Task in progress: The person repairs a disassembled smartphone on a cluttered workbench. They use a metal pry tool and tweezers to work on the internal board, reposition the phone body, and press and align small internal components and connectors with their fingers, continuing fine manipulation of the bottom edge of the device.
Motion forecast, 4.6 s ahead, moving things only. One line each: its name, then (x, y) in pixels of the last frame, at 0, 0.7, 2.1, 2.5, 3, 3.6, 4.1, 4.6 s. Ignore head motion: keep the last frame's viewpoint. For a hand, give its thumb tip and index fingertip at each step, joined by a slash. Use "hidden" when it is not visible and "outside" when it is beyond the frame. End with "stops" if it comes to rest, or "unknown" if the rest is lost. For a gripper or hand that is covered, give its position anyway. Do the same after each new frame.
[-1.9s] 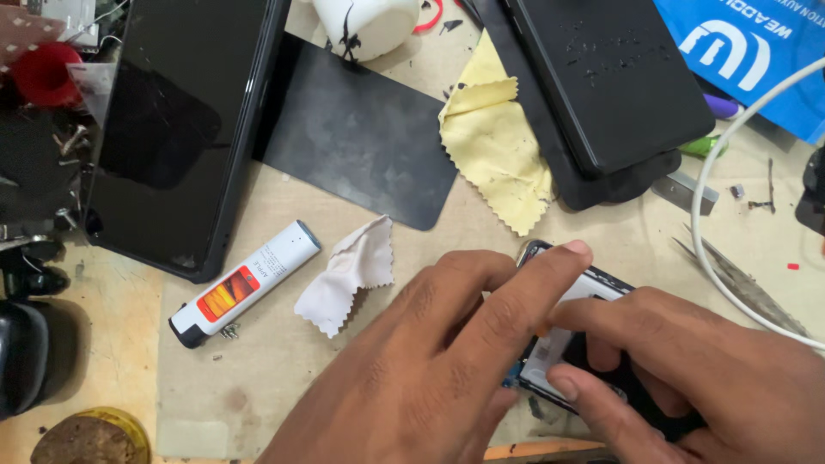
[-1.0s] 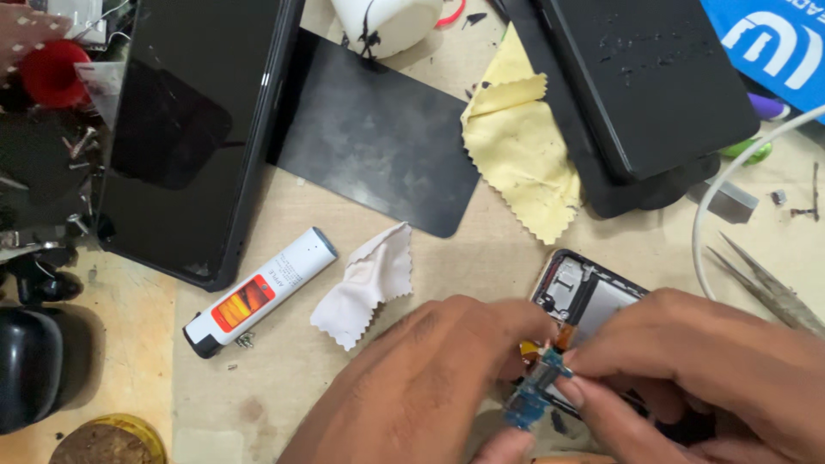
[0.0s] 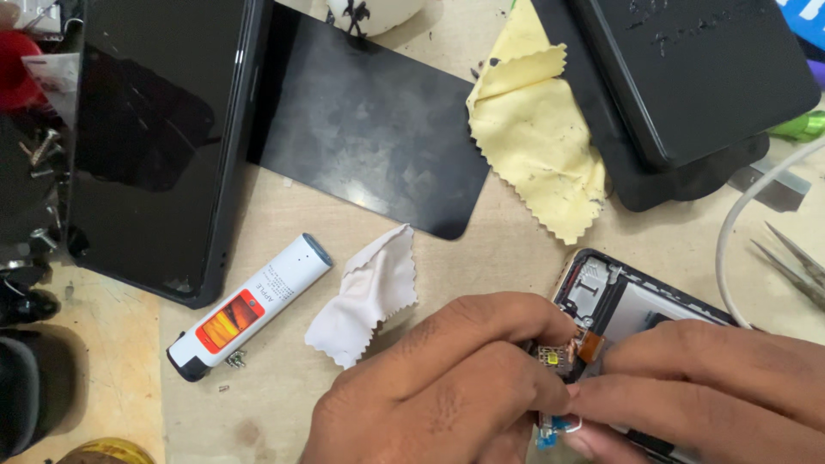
disassembled smartphone body: (632, 338) (632, 338) (632, 338) (632, 338) (632, 338) (656, 372) (658, 382) (664, 385)
small blue circuit board: (554, 393) (558, 373) (592, 433) (595, 431) (589, 437) (556, 382) (530, 339) (554, 341)
left hand: (541, 393)/(538, 410) (544, 439)/(580, 407) (601, 445)/(588, 408) (589, 444)/(584, 404) (591, 445)/(584, 416) (568, 386)/(552, 359) (520, 363)/(523, 318) (530, 384)/(542, 339)
right hand: (571, 430)/(574, 385) (587, 423)/(584, 395) (596, 424)/(604, 405) (599, 410)/(612, 393) (591, 424)/(612, 395) (615, 390)/(622, 304) (596, 394)/(585, 313) (602, 383)/(596, 306)

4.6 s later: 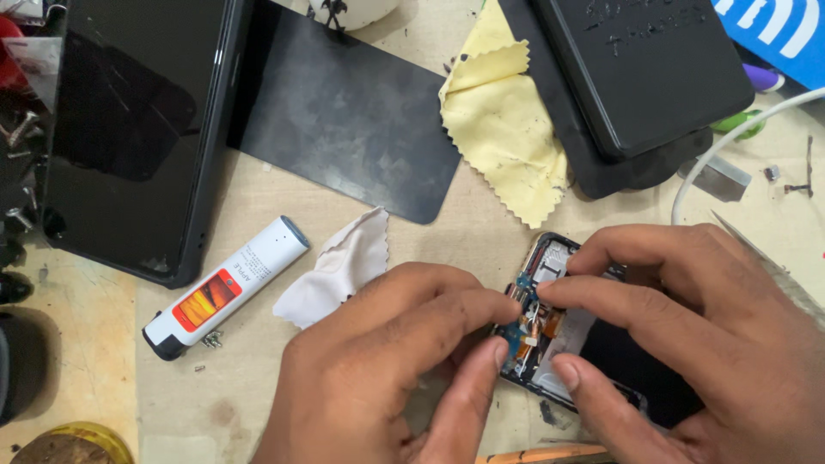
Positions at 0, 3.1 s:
left hand: (495, 359)/(507, 315) (504, 397)/(516, 350)
right hand: (567, 363)/(561, 289) (605, 300)/(574, 245)

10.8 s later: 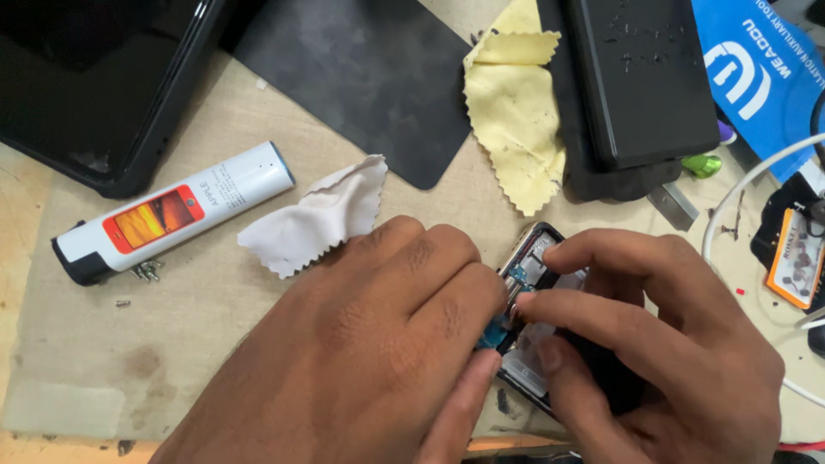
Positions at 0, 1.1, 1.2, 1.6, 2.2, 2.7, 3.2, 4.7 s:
disassembled smartphone body: (603, 358) (540, 301) (513, 276) (561, 307) (548, 305) (534, 303) (535, 314) (555, 331)
small blue circuit board: (504, 309) hidden hidden (470, 302) (471, 297) (472, 294) (474, 294) (484, 299)
left hand: (488, 379)/(485, 308) (495, 315)/(526, 279) (484, 289)/(518, 265) (476, 345)/(514, 267) (482, 344)/(515, 281) (471, 352)/(504, 273) (479, 344)/(487, 279) (482, 298)/(479, 263)
right hand: (536, 330)/(535, 289) (507, 319)/(494, 293) (487, 285)/(500, 238) (502, 329)/(497, 295) (507, 319)/(493, 299) (491, 314)/(496, 275) (503, 301)/(508, 275) (520, 310)/(516, 268)

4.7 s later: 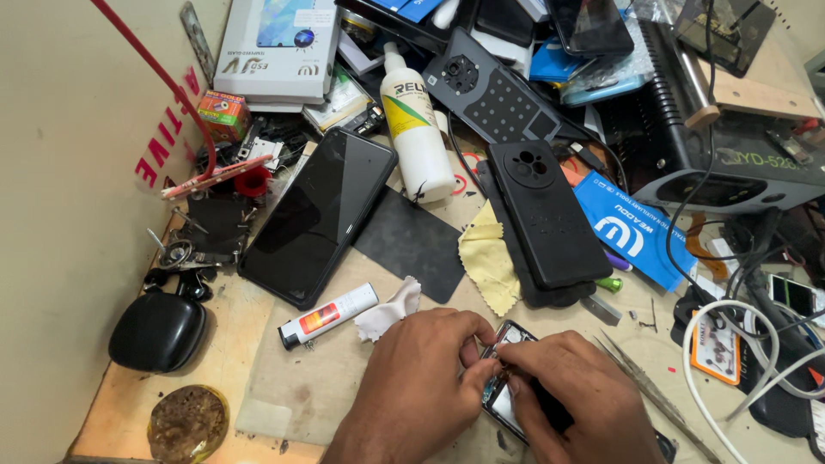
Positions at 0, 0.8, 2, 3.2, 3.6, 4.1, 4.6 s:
disassembled smartphone body: (544, 397) (552, 412) (558, 426) stops
small blue circuit board: (491, 374) (493, 374) (505, 363) (505, 369) (505, 371) stops
left hand: (489, 371)/(485, 347) (469, 394)/(480, 349) (493, 392)/(515, 334) (488, 393)/(516, 333) (489, 390)/(515, 334) (495, 397)/(514, 337) (493, 408)/(511, 356)
right hand: (519, 384)/(510, 350) outside/(557, 347) (534, 357)/(519, 322) (534, 362)/(515, 341) (538, 368)/(520, 341) (537, 365)/(520, 339) (539, 368)/(531, 336)

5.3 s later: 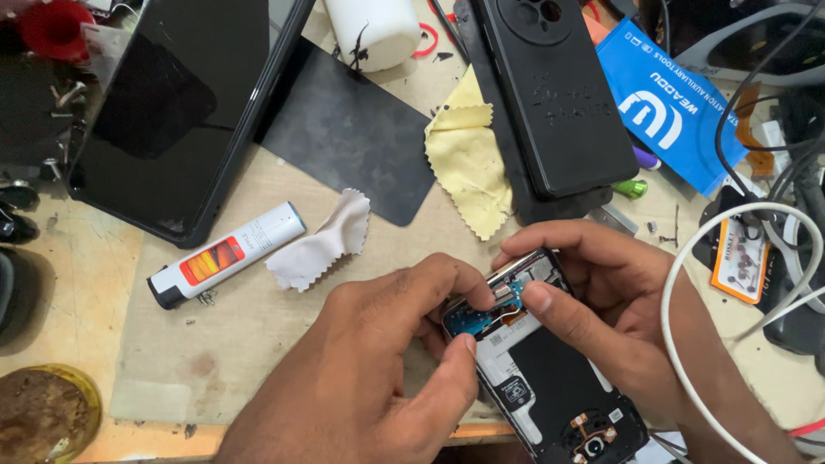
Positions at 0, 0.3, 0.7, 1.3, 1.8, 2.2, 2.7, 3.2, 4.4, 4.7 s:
left hand: (474, 350)/(478, 317) (473, 354)/(472, 322) (474, 352)/(468, 321) (474, 360)/(484, 312) (475, 347)/(482, 310) (477, 341)/(480, 313) (475, 329)/(469, 311) (474, 319)/(483, 286) (493, 364)/(472, 323) (494, 363)/(478, 319)
right hand: (533, 295)/(513, 248) (534, 302)/(510, 250) (535, 299)/(520, 240) (535, 327)/(508, 282) (536, 299)/(517, 279) (545, 294)/(518, 278) (541, 293)/(526, 278) (539, 292)/(522, 273) (547, 301)/(535, 283) (547, 300)/(537, 281)

